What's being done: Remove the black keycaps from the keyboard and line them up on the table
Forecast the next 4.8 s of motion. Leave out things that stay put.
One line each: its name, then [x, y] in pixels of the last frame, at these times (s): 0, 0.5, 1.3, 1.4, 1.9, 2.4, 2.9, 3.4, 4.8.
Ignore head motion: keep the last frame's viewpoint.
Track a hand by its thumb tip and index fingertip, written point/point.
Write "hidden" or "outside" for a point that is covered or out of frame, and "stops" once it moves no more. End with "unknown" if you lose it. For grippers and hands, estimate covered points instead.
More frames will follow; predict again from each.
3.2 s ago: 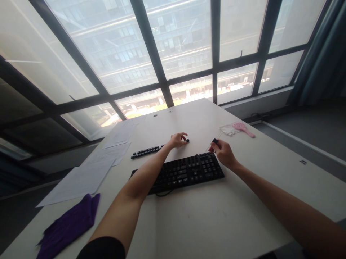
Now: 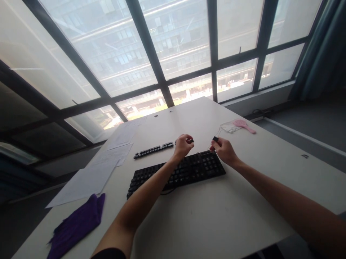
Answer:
black keycap: hidden hidden hidden hidden hidden hidden [209, 152] [209, 152] [193, 133]
left hand: [193, 143]/[194, 140] [192, 139]/[194, 132] [193, 139]/[193, 131] [196, 140]/[197, 133] [210, 152]/[215, 150] [220, 157]/[218, 151] [216, 152]/[216, 151] [212, 154]/[216, 153] [195, 133]/[196, 131]
right hand: [212, 141]/[212, 146] [212, 141]/[213, 146] [214, 141]/[214, 145] [214, 142]/[215, 146] [214, 149]/[214, 152] [215, 147]/[216, 149] [214, 150]/[215, 152] [216, 150]/[216, 153] [214, 138]/[216, 143]

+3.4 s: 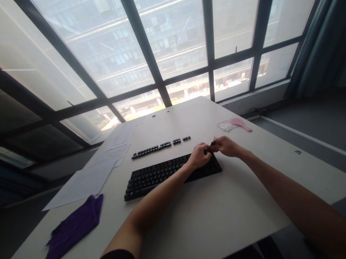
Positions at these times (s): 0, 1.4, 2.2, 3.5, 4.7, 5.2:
black wire keycap puller: [213, 144] [216, 135] [214, 137] [215, 137] [158, 159] [132, 177]
black keycap: [206, 151] [190, 132] [192, 135] [192, 139] stops
left hand: [209, 152]/[213, 151] [192, 133]/[193, 130] [193, 137]/[194, 133] [183, 132]/[183, 126] [127, 184]/[133, 180] [130, 189]/[136, 185]
right hand: [213, 149]/[213, 151] [210, 136]/[212, 141] [210, 139]/[211, 143] [210, 138]/[211, 143] [154, 164]/[157, 166] [131, 182]/[135, 185]

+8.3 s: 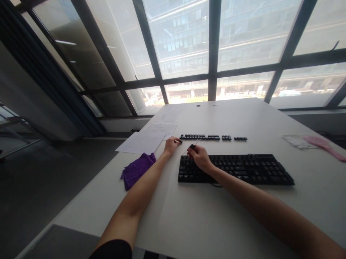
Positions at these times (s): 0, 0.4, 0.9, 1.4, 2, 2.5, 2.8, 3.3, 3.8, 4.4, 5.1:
black wire keycap puller: [192, 147] [192, 147] [193, 147] [191, 151] [186, 159] [192, 152] [193, 149] [197, 146] stops
black keycap: hidden hidden hidden hidden hidden hidden [187, 158] [186, 155] [172, 168] [174, 162] [177, 152]
left hand: [180, 142]/[181, 141] [180, 141]/[181, 139] [181, 140]/[180, 138] [180, 139]/[182, 137] [185, 165]/[187, 164] [188, 164]/[190, 162] [188, 160]/[189, 156] [187, 155]/[187, 154] [178, 149]/[179, 150] [176, 165]/[176, 164] [179, 155]/[178, 150]
right hand: [188, 149]/[188, 152] [187, 149]/[188, 153] [188, 149]/[189, 152] [189, 154]/[190, 158] [187, 161]/[187, 165] [190, 156]/[191, 160] [190, 152]/[190, 155] [193, 147]/[193, 150] [194, 146]/[194, 150] [193, 147]/[193, 152] [192, 148]/[192, 152]

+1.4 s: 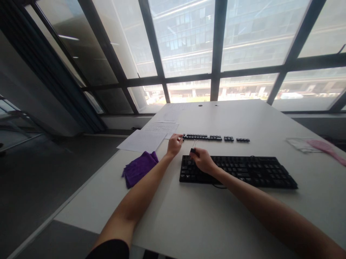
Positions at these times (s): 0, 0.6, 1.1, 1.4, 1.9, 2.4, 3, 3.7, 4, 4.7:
black wire keycap puller: [193, 150] [188, 158] [195, 151] [195, 149] [199, 146] stops
black keycap: hidden hidden hidden [189, 157] [188, 154] [173, 167] [176, 161] [179, 151] [181, 150] [185, 139]
left hand: [182, 138]/[184, 136] [187, 164]/[189, 164] [190, 163]/[192, 161] [190, 159]/[191, 155] [189, 154]/[189, 153] [180, 149]/[181, 149] [178, 165]/[178, 163] [181, 154]/[180, 149] [183, 152]/[182, 149] [185, 141]/[187, 139]
right hand: [191, 153]/[192, 158] [189, 161]/[189, 164] [192, 155]/[193, 160] [192, 152]/[192, 155] [195, 147]/[195, 150] [196, 146]/[196, 150] [195, 147]/[195, 152] stops

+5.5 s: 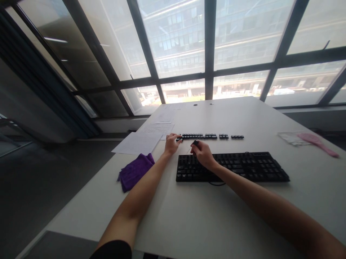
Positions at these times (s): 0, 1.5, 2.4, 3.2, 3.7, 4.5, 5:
black wire keycap puller: [196, 143] [192, 153] [195, 148] stops
black keycap: hidden hidden [189, 156] [192, 155] [176, 150] [184, 138] [184, 138]
left hand: [181, 140]/[182, 137] [191, 164]/[192, 163] [191, 157]/[190, 154] [192, 159]/[193, 157] [178, 149]/[178, 147] [184, 140]/[186, 139] [184, 140]/[185, 137]
right hand: [192, 146]/[192, 149] [191, 157]/[192, 161] [191, 150]/[191, 152] stops

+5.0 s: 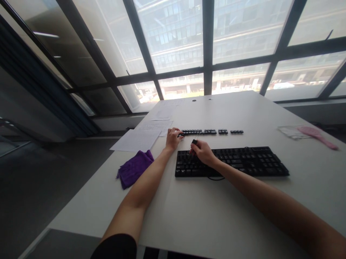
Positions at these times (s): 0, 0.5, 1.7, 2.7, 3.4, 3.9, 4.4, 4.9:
black wire keycap puller: [195, 142] [194, 142] [194, 143] [194, 145] [194, 151] [197, 147] [198, 144] [199, 144]
left hand: [183, 136]/[184, 133] [181, 137]/[183, 134] [180, 137]/[181, 135] [186, 146]/[191, 145] [194, 161]/[194, 159] [194, 157]/[195, 155] [194, 155]/[194, 150] [193, 156]/[197, 155]
right hand: [191, 144]/[192, 149] [191, 145]/[192, 149] [190, 145]/[192, 149] [192, 149]/[193, 154] [194, 154]/[194, 158] [195, 151]/[195, 155] [195, 147]/[195, 150] [195, 146]/[197, 150]

